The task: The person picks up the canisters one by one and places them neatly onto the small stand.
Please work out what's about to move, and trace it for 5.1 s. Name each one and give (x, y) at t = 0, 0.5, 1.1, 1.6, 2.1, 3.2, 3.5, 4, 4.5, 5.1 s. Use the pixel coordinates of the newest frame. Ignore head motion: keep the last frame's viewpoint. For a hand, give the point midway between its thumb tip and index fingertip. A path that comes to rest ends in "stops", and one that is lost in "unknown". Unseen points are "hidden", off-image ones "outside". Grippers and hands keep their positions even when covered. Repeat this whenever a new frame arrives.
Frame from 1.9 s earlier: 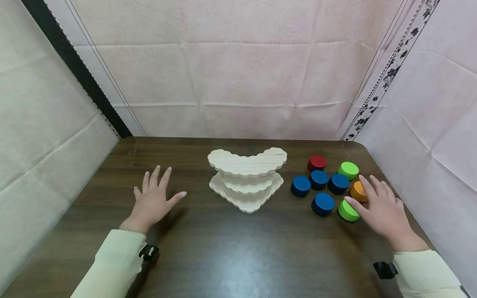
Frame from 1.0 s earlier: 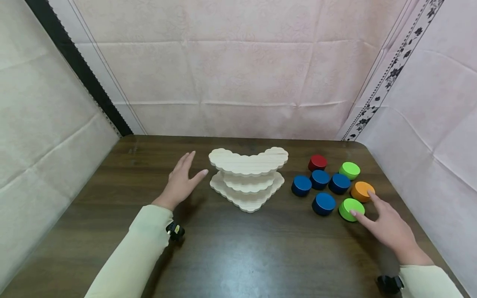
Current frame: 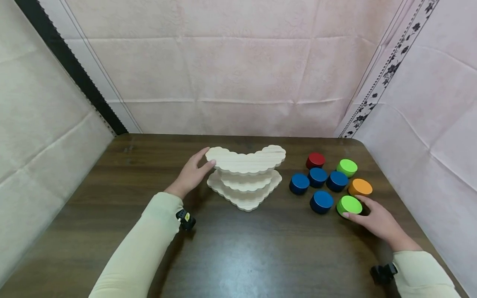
lime green round canister: (349, 207) (349, 206) (346, 199) (340, 188) (314, 174) (258, 152) (242, 149) (227, 147) (219, 147) (215, 148)
right hand: (348, 205) (346, 207) (342, 200) (337, 187) (311, 174) (254, 155) (238, 152) (223, 148) (215, 149) (212, 148)

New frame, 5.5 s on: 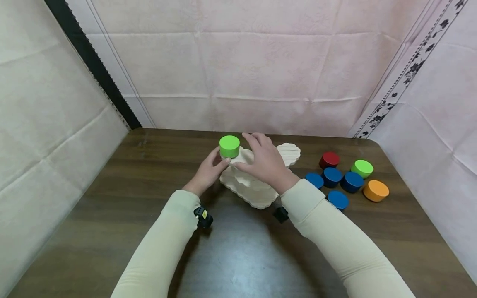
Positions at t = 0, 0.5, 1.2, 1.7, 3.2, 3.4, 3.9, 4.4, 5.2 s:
blue round canister: (338, 201) (338, 201) (338, 201) (338, 201) (338, 201) (339, 202) (339, 202) (336, 198) (315, 186)
right hand: (238, 149) (264, 163) (302, 180) (317, 190) (334, 200) (335, 201) (335, 200) (333, 197) (311, 186)

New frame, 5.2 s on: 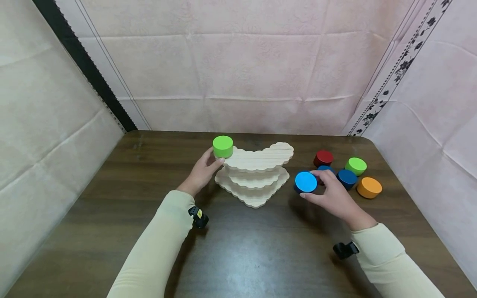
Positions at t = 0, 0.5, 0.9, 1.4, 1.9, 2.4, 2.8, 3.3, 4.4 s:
blue round canister: (306, 183) (288, 173) (275, 165) (260, 154) (247, 153) (244, 153) (242, 155) stops
right hand: (304, 184) (288, 175) (275, 167) (258, 158) (245, 156) (241, 156) (240, 157) (244, 155) (273, 167)

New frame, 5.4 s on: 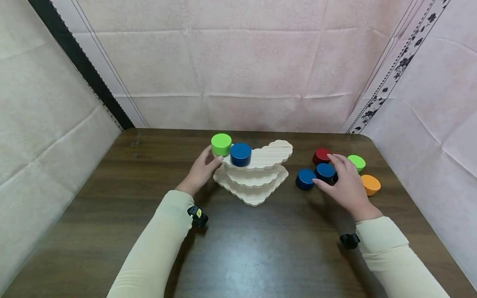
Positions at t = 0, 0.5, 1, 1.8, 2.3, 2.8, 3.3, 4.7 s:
orange round canister: (370, 185) (370, 185) (370, 185) (370, 185) (369, 184) (368, 184) (366, 182) (340, 171)
right hand: (319, 168) (340, 171) (355, 174) (366, 181) (368, 184) (367, 185) (364, 183) (339, 173)

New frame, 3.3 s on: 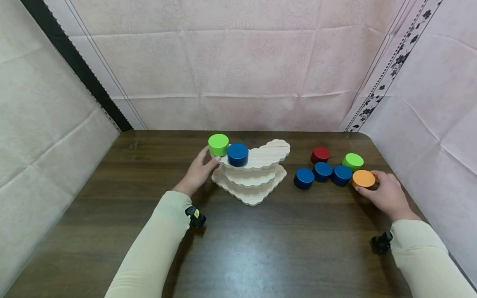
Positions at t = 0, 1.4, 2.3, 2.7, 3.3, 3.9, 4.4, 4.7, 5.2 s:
orange round canister: (363, 180) (337, 170) (297, 161) (285, 157) (272, 155) (266, 154) stops
right hand: (363, 181) (336, 171) (295, 161) (283, 158) (271, 156) (264, 155) (264, 155) (264, 155) (271, 153)

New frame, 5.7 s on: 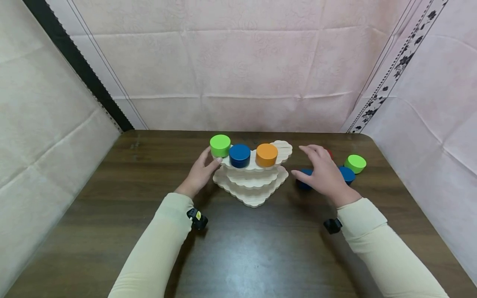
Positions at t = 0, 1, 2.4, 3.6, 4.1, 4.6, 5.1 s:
blue round canister: (347, 175) (347, 175) (345, 176) (346, 177) (349, 174) (342, 167) (331, 159)
right hand: (295, 160) (330, 168) (344, 176) (343, 178) (346, 175) (339, 169) (328, 160)

